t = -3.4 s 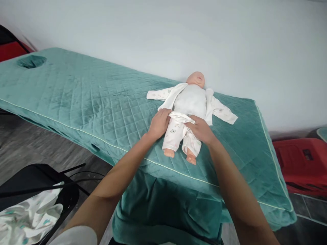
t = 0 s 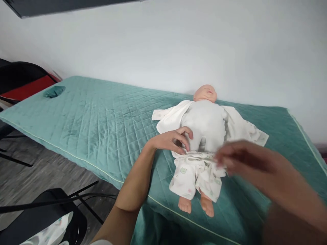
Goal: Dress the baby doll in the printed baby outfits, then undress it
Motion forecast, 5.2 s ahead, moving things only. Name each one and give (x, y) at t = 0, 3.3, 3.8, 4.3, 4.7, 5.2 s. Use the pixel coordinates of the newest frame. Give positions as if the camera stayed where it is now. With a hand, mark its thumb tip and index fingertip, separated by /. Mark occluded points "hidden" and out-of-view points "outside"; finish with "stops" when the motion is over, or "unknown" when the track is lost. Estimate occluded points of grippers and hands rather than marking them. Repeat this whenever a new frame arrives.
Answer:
white printed baby pants: (197, 173) (201, 161) (198, 161) (200, 160) (197, 157) (198, 156)
left hand: (185, 157)/(189, 153) (188, 135)/(184, 135) (189, 135)/(185, 135) (188, 134)/(185, 135) (187, 128)/(184, 129) (184, 125)/(181, 127)

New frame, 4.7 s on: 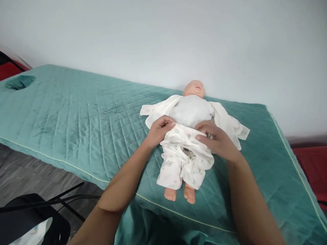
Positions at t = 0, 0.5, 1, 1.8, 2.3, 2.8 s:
left hand: (175, 124)/(173, 125) (173, 120)/(169, 123) (173, 119)/(171, 122) (171, 132)/(170, 130) (173, 126)/(169, 120) (170, 123)/(174, 114)
right hand: (194, 137)/(203, 142) (208, 136)/(212, 137) (206, 126)/(209, 129) (206, 137)/(209, 133) (207, 131)/(210, 127) (206, 135)/(208, 127)

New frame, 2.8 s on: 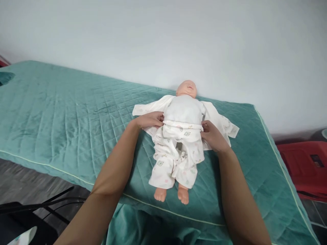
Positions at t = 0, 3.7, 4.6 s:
left hand: (163, 124)/(167, 115) (166, 129)/(167, 126) (173, 121)/(174, 119)
right hand: (198, 135)/(200, 127) (205, 128)/(205, 127) (196, 133)/(200, 133)

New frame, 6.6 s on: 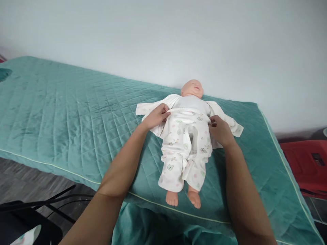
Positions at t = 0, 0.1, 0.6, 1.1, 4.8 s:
left hand: (171, 114)/(168, 113) (171, 114)/(170, 114) (170, 123)/(175, 120) (172, 119)/(174, 115) unknown
right hand: (209, 127)/(208, 124) (208, 126)/(208, 124) (205, 126)/(203, 126) (206, 122)/(205, 122) (204, 121)/(203, 123)

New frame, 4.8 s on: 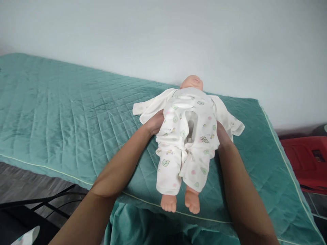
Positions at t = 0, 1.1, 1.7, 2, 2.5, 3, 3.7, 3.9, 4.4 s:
white printed baby pants: (186, 140) (187, 146) (186, 144) (185, 142) (184, 144) (183, 147) (184, 142) (184, 141) (185, 138)
right hand: (202, 119)/(202, 121) (199, 118)/(198, 116) (204, 115)/(204, 113) (203, 115)/(209, 111) (204, 110)/(203, 108) (194, 112)/(200, 114) (197, 101)/(201, 103) (198, 101)/(201, 105) (200, 98)/(198, 97)

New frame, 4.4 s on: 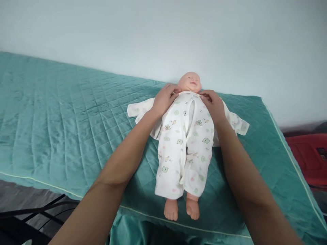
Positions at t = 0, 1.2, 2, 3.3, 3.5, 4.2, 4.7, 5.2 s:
white printed baby pants: (185, 141) (192, 152) (195, 170) (187, 149) stops
baby doll: (187, 127) (187, 127) (187, 127) (188, 134) (191, 131) (189, 134) stops
white long-sleeved baby shirt: (188, 111) (188, 111) (188, 111) (188, 111) (188, 111) (188, 111) (188, 111) (188, 118)
left hand: (178, 95)/(180, 93) (189, 189)/(189, 188) (164, 200)/(164, 194) (168, 147)/(175, 141) (176, 144)/(180, 137) (165, 150)/(172, 147) (161, 156)/(170, 157) (143, 126)/(138, 123)
right hand: (201, 97)/(199, 96) (205, 194)/(201, 192) (186, 210)/(184, 200) (208, 150)/(201, 143) (202, 146)/(195, 139) (212, 157)/(199, 155) (206, 170)/(196, 171) (228, 139)/(236, 134)

